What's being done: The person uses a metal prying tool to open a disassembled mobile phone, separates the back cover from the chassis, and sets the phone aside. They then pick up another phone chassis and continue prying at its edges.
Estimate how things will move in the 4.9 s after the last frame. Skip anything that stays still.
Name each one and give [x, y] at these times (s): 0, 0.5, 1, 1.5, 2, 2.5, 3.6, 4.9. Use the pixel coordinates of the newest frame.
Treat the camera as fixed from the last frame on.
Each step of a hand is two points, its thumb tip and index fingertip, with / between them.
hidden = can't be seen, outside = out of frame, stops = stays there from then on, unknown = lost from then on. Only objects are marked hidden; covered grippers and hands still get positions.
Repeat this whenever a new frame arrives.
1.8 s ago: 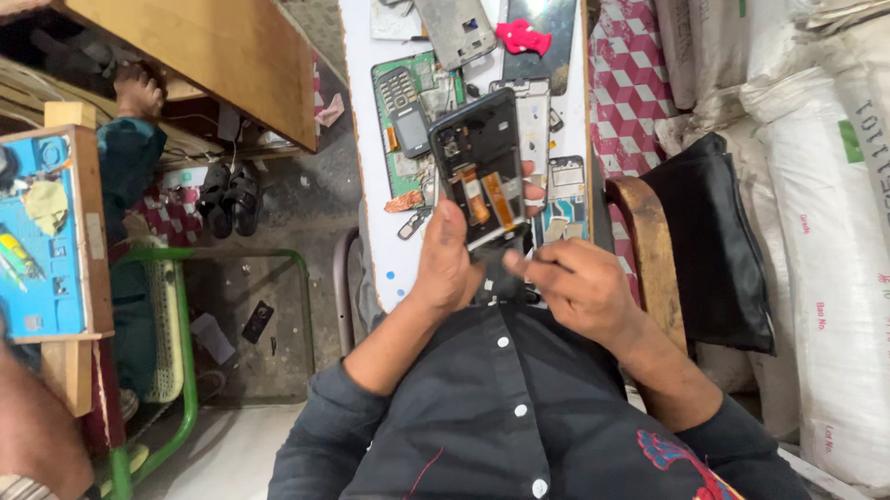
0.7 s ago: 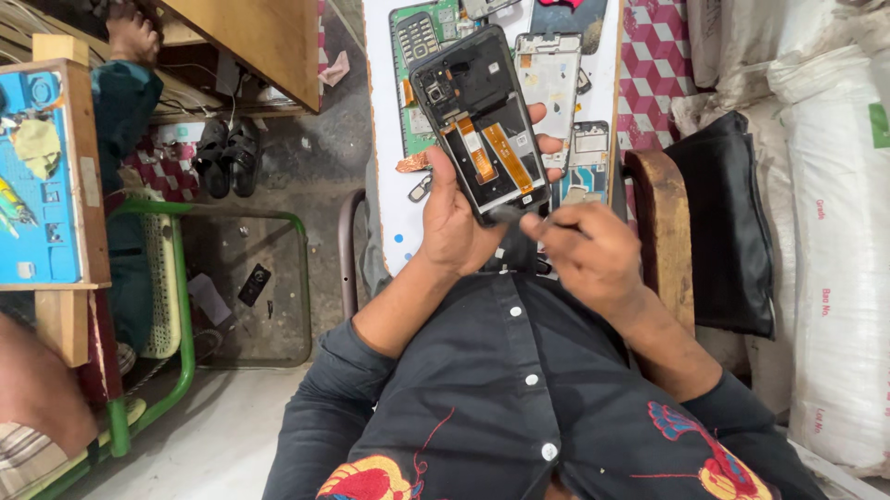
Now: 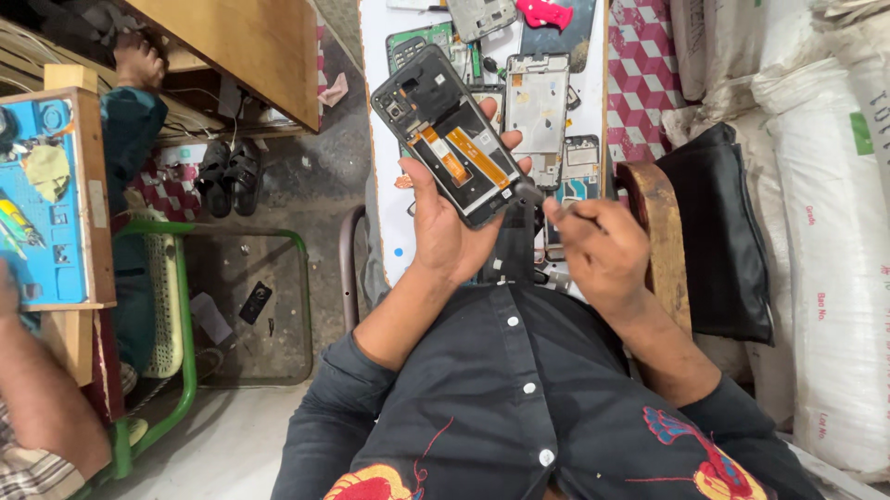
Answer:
black phone chassis with orange ribbon cables: [449, 136] [494, 157] [540, 191] [555, 202] [562, 202] [543, 221] stops
gray and white toothbrush-like tool: [559, 211] [572, 221] [578, 224] [585, 216] [612, 199] [590, 200] [578, 207] [577, 198]
left hand: [400, 158]/[475, 107] [446, 169]/[509, 141] [480, 186]/[539, 153] [519, 200]/[553, 169] [536, 210]/[556, 176] [528, 202]/[537, 188] [509, 191]/[529, 184] [512, 190]/[534, 176]
right hand: [561, 220]/[545, 197] [568, 225]/[560, 221] [574, 231]/[548, 211] [583, 229]/[568, 205] [606, 210]/[592, 184] [586, 211]/[576, 188] [567, 216]/[561, 197] [571, 209]/[564, 187]

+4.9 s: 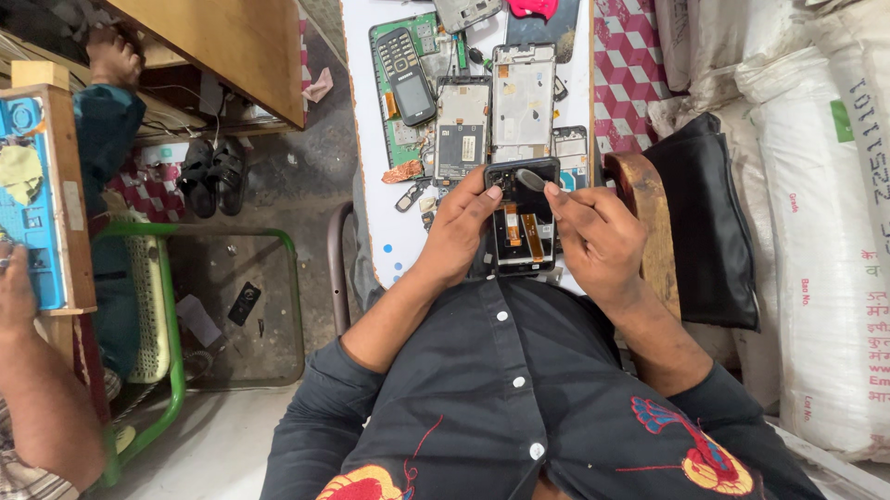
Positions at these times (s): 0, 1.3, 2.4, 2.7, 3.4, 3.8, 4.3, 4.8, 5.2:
black phone chassis with orange ribbon cables: [523, 218] [525, 216] [520, 220] [519, 216] [522, 218] [494, 202] [446, 184] [438, 181] [456, 183]
gray and white toothbrush-like tool: [560, 194] [565, 193] [583, 186] [576, 186] [575, 186] [533, 206] [546, 198] [525, 216] [536, 222]
left hand: [497, 188]/[519, 174] [500, 186]/[520, 176] [514, 198]/[525, 141] [503, 191]/[525, 145] [512, 186]/[527, 145] [464, 170]/[485, 122] [392, 164]/[403, 107] [390, 162]/[403, 111] [413, 156]/[439, 115]
right hand: [555, 205]/[548, 184] [556, 205]/[551, 183] [577, 202]/[563, 173] [571, 204]/[557, 172] [572, 210]/[553, 178] [539, 216]/[527, 202] [540, 216]/[523, 198] [533, 236]/[508, 224] [527, 239]/[516, 218]

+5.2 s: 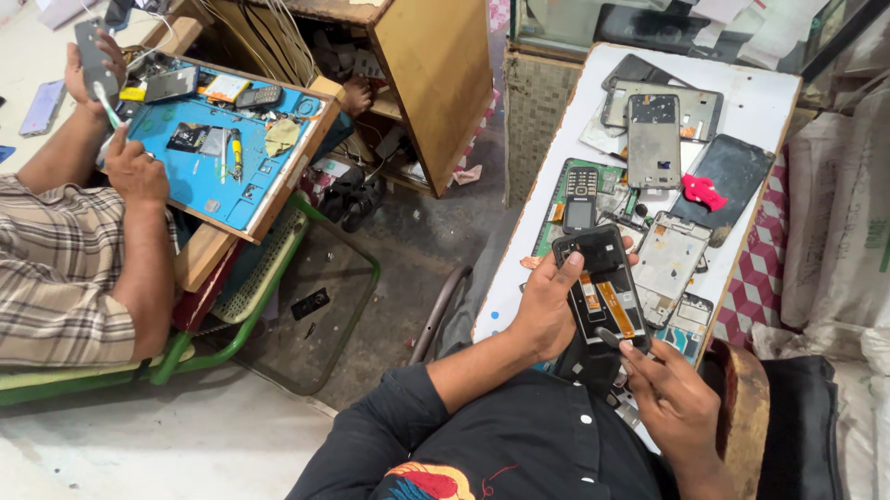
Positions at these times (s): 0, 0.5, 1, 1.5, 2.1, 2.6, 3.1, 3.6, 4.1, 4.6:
gray and white toothbrush-like tool: [642, 354] [642, 349] [665, 339] [643, 346] [659, 343] [629, 351] [642, 340] [651, 340] [656, 345] [644, 345]
left hand: [582, 252]/[610, 236] [611, 281]/[645, 270] [586, 265]/[625, 257] [570, 257]/[615, 255] [581, 278]/[613, 257] [583, 288]/[620, 258] [584, 283]/[618, 260] stops
right hand: [626, 365]/[627, 341] [628, 363]/[629, 336] [651, 349]/[652, 331] [636, 353]/[630, 351] [641, 350]/[639, 327] [623, 362]/[616, 336] [633, 355]/[629, 330] [643, 354]/[639, 325] [649, 359]/[642, 332] [635, 363]/[628, 332]

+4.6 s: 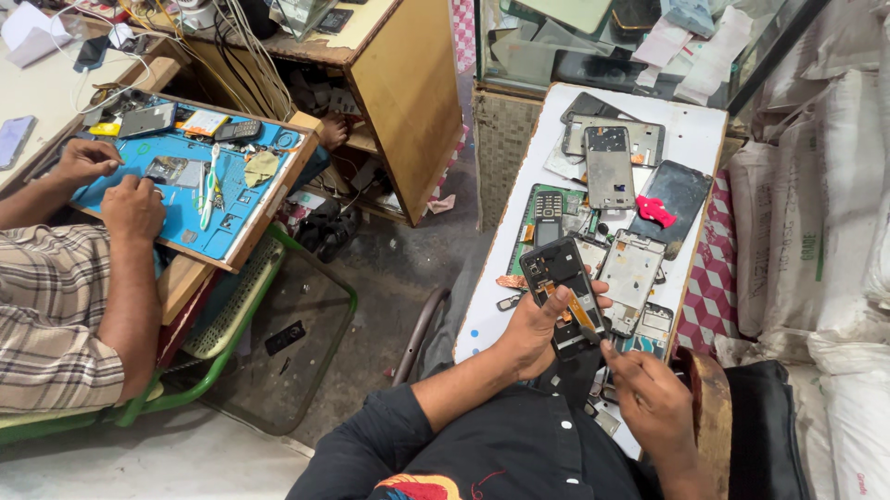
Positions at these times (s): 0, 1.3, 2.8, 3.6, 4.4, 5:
black phone chassis with orange ribbon cables: [563, 296] [583, 318] [536, 219] [609, 173] [610, 198] [610, 198]
gray and white toothbrush-like tool: [619, 353] [645, 388] [683, 370] [679, 366] [671, 361] [658, 362]
left hand: [562, 290]/[588, 273] [548, 290]/[615, 299] [531, 257]/[519, 212] [595, 226]/[580, 174] [588, 266]/[578, 216] [561, 259]/[543, 221]
right hand: [612, 371]/[604, 341] [616, 378]/[614, 369] [673, 354]/[669, 336] [663, 357]/[661, 342] [664, 351]/[657, 334] [649, 350]/[644, 333]

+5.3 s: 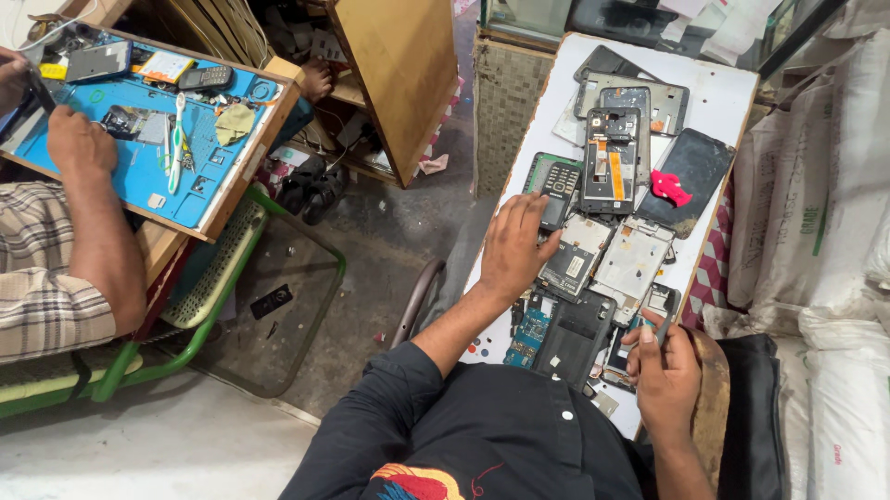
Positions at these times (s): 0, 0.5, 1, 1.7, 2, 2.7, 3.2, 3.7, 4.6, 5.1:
gray and white toothbrush-like tool: [658, 342] [656, 343] [660, 346] [697, 340] [694, 290] [739, 298] [745, 362] [678, 384] [680, 381] [668, 333]
black keypad phone with yellow back: [556, 194] [559, 201] [556, 211] [576, 251] [579, 251] [584, 256] [584, 258] [607, 262] [640, 263] [636, 259]
silver metal phone chassis: [631, 268] [631, 268] [631, 268] [631, 268] [647, 273] [682, 274] [693, 334] [625, 358] [626, 353] [595, 318]
left hand: [556, 234]/[542, 197] [560, 234]/[548, 209] [526, 233]/[530, 230] [557, 291]/[557, 277] [565, 310]/[565, 280] [565, 309]/[569, 283] [569, 313]/[565, 272] [595, 309]/[596, 292] [599, 305]/[616, 295] [584, 296]/[610, 289]
right hand: [645, 333]/[642, 315] [641, 333]/[640, 316] [645, 342]/[640, 325] [671, 323]/[685, 318] [650, 280]/[688, 264] [705, 273]/[719, 271] [723, 336]/[726, 333] [655, 360]/[660, 355] [655, 360]/[663, 355] [646, 331]/[689, 304]

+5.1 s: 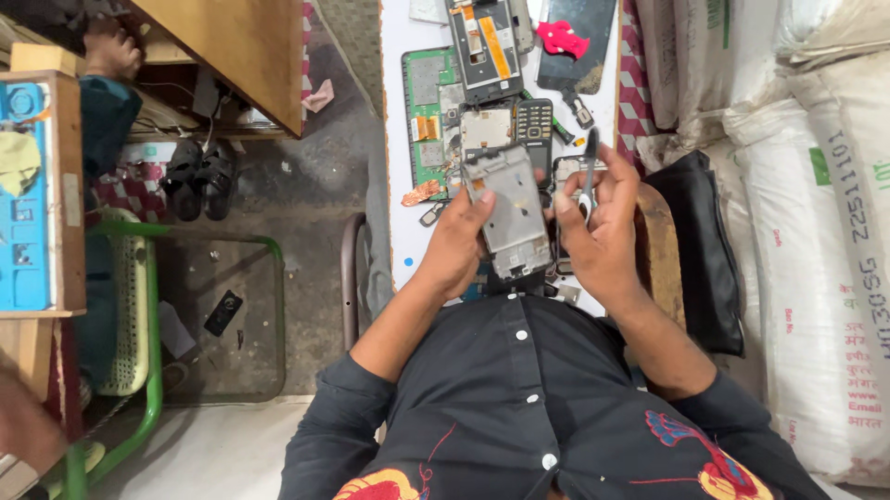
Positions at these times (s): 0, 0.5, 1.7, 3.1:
gray and white toothbrush-like tool: [585, 194] [536, 204] [541, 212] [536, 221]
silver metal phone chassis: [509, 211] [500, 195] [507, 203] [485, 197]
left hand: [489, 193]/[515, 171] [453, 171]/[493, 130] [459, 190]/[499, 140] [424, 188]/[471, 124]
right hand: [563, 202]/[597, 154] [540, 220]/[519, 189] [553, 229]/[520, 196] [545, 234]/[508, 213]

